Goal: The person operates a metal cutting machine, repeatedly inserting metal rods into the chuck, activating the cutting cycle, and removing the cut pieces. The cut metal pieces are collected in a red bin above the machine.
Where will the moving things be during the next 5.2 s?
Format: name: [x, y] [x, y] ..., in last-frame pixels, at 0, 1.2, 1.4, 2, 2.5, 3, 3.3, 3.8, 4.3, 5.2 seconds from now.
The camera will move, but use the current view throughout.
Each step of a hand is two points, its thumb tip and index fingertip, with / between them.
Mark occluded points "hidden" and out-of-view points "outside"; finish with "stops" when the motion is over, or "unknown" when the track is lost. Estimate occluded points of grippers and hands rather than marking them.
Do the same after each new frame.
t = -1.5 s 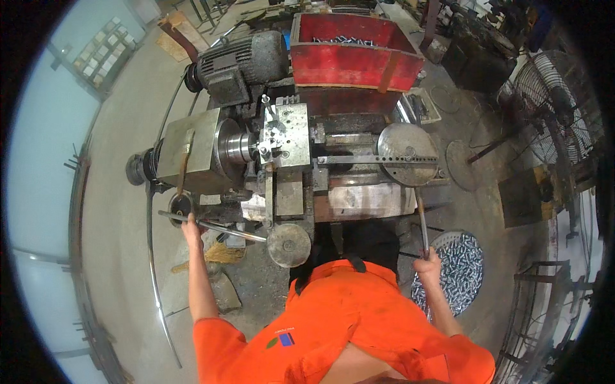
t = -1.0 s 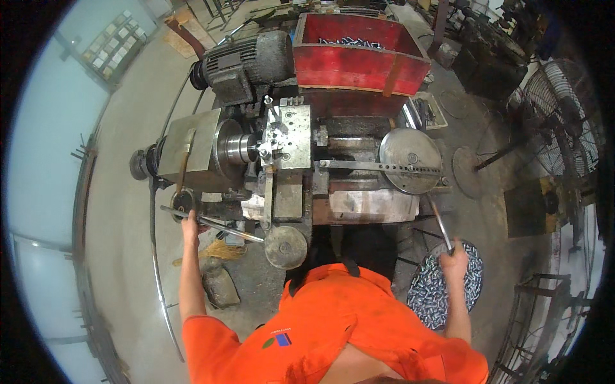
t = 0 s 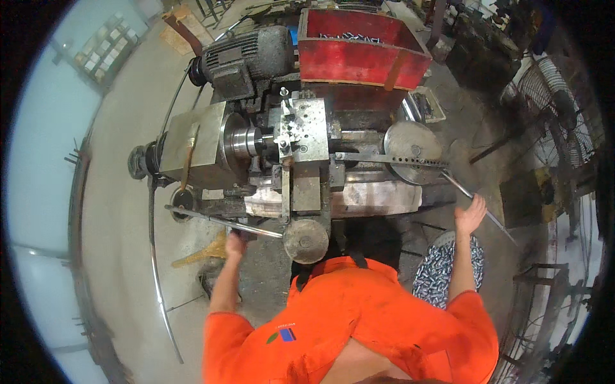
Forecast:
long curved chuck lever: [153, 250] [169, 265] [172, 263] [168, 238] [160, 225] [157, 229] [164, 231] [172, 271] stops
short shiny metal rod: hidden hidden hidden hidden hidden hidden [445, 237] [354, 217] [346, 211] [276, 135]
left hand: [245, 232]/[238, 235] [174, 266]/[176, 276] [188, 264]/[181, 270] [179, 245]/[180, 246] [165, 243]/[167, 241] [167, 245]/[168, 243] [170, 247]/[157, 238] [345, 213]/[342, 225] [336, 213]/[334, 223] [175, 256]/[164, 254]
right hand: [461, 207]/[477, 193] [268, 157]/[267, 149] [280, 145]/[282, 137] [392, 129]/[386, 113] [454, 241]/[455, 241] [441, 251]/[445, 249] [445, 242]/[443, 239] [368, 247]/[351, 231] [351, 238]/[339, 226] [280, 150]/[280, 145]

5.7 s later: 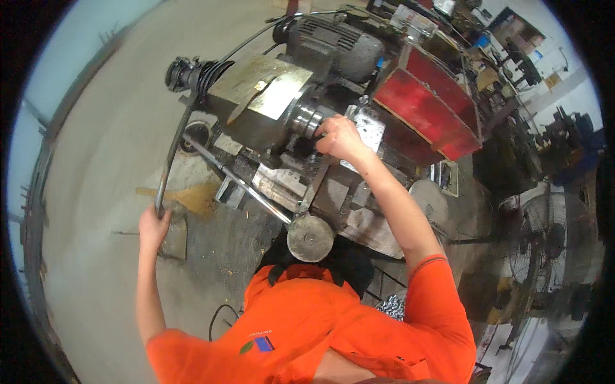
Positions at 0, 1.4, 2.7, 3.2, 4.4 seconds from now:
long curved chuck lever: [160, 202] [134, 198] [134, 191] stops
left hand: [167, 212]/[158, 212] [136, 197]/[130, 198] stops
right hand: [324, 143]/[320, 137] [356, 304]/[299, 313] [324, 320]/[285, 316] [329, 328]/[290, 320] [324, 314]/[287, 308]

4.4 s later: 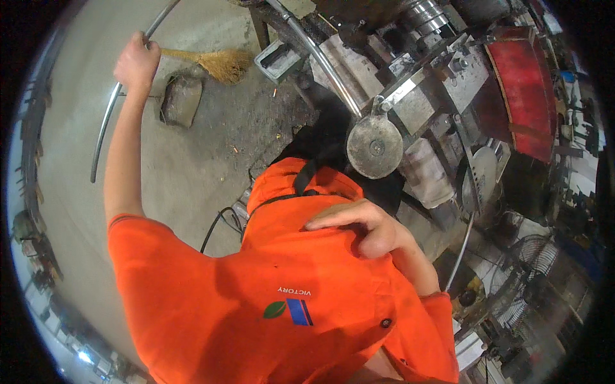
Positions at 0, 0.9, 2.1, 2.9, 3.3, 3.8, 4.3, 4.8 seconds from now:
steel feed lever on a large disc: [462, 252] [462, 252] [424, 237] [457, 254] [460, 256] [463, 252] [458, 261] [458, 261]
long curved chuck lever: [147, 36] [163, 19] [163, 19] [163, 19] [163, 19] [163, 19] [163, 19] [157, 30]
chrome cross-slide lever on a small disc: [321, 60] [321, 60] [317, 42] [314, 38] [311, 44] stops
left hand: [149, 42]/[142, 41] [256, 62]/[256, 53] [269, 1]/[267, 8] outside/[264, 18] [275, 58]/[257, 58] [272, 66]/[262, 65] [249, 52]/[242, 41] [152, 23]/[152, 40]
right hand: [360, 249]/[316, 226] [425, 236]/[429, 209] [391, 254]/[391, 250] [450, 255]/[461, 257] [449, 253]/[462, 257] [452, 250]/[462, 254] [505, 168]/[514, 149] [439, 41]/[438, 38]

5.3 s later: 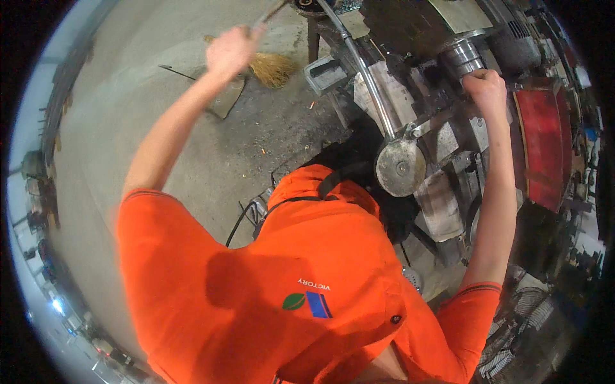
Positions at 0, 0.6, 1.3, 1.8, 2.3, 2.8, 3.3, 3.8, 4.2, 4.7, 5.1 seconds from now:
long curved chuck lever: [258, 25] [266, 19] [260, 21] [261, 18] outside [252, 37] [252, 37] [252, 37] [252, 37] [234, 48] [228, 44]
short shiny metal rod: [472, 77] [577, 150] hidden hidden hidden hidden hidden hidden hidden hidden hidden
short shiny metal rod: hidden hidden hidden hidden [385, 289] [438, 257] [450, 200] [459, 132] [470, 80] [461, 75] [462, 79]
left hand: [263, 28]/[242, 40] [280, 30]/[271, 33] [272, 30]/[265, 34] [269, 27]/[259, 33] [241, 21]/[236, 17] [409, 106]/[414, 94] [461, 201]/[443, 200] [462, 140]/[447, 133] [376, 49]/[389, 24] [238, 66]/[226, 63] [223, 59]/[214, 56]
right hand: [468, 79]/[471, 77] [572, 158]/[577, 149] [402, 273]/[404, 268] [386, 288]/[386, 289] [380, 289]/[381, 291] [422, 272]/[436, 259] [433, 233]/[448, 213] [458, 175]/[460, 155] [466, 111]/[466, 95] [460, 92]/[458, 84] [462, 90]/[460, 86]

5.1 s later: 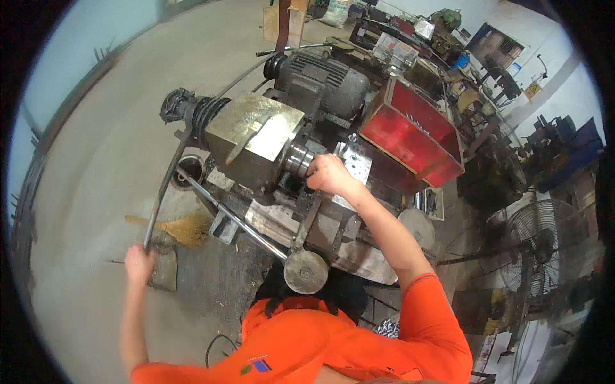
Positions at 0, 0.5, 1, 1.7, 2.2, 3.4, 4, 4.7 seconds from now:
steel feed lever on a large disc: [446, 298] [446, 298] [446, 298] [430, 308] [400, 306] [444, 298] [445, 296] [452, 302]
long curved chuck lever: [148, 238] [115, 202] [134, 204] stops
sliding steel tool block: [356, 165] [356, 165] [356, 165] [332, 172] [343, 173] [350, 175] stops
short shiny metal rod: [313, 168] [311, 166] [310, 165] [310, 165] [310, 165] [310, 165] [310, 165] [301, 162]
left hand: [150, 250]/[143, 250] [110, 213]/[108, 210] [215, 232]/[211, 225] [191, 182]/[190, 187] [201, 183]/[200, 181] [214, 221]/[205, 216] [216, 228]/[207, 224] [127, 185]/[125, 181]
right hand: [315, 180]/[313, 176] [313, 180]/[310, 173] [397, 245]/[398, 230] [423, 316]/[430, 314] [385, 330]/[387, 325] [437, 298]/[449, 291] [438, 296]/[450, 290] [304, 182]/[307, 175]

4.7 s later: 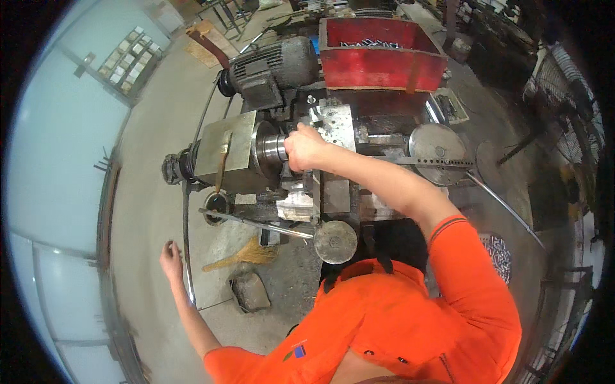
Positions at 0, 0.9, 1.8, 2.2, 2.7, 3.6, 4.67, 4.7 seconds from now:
long curved chuck lever: [187, 264] [196, 262] [205, 246] [187, 236] [190, 231] [196, 238] [208, 262] [208, 262]
short shiny metal rod: hidden hidden hidden hidden hidden [474, 242] [345, 213] [344, 212]
left hand: [175, 244]/[173, 242] [193, 262]/[199, 273] [217, 254]/[217, 255] [201, 252]/[202, 249] [200, 245]/[203, 244] [205, 248]/[193, 241] [343, 215]/[338, 223] [341, 214]/[336, 220]
right hand: [298, 163]/[300, 155] [302, 159]/[302, 150] [375, 74]/[368, 53] [466, 194]/[466, 182] [469, 246]/[474, 247] [474, 242]/[474, 243] [359, 237]/[349, 225] [358, 236]/[348, 223]

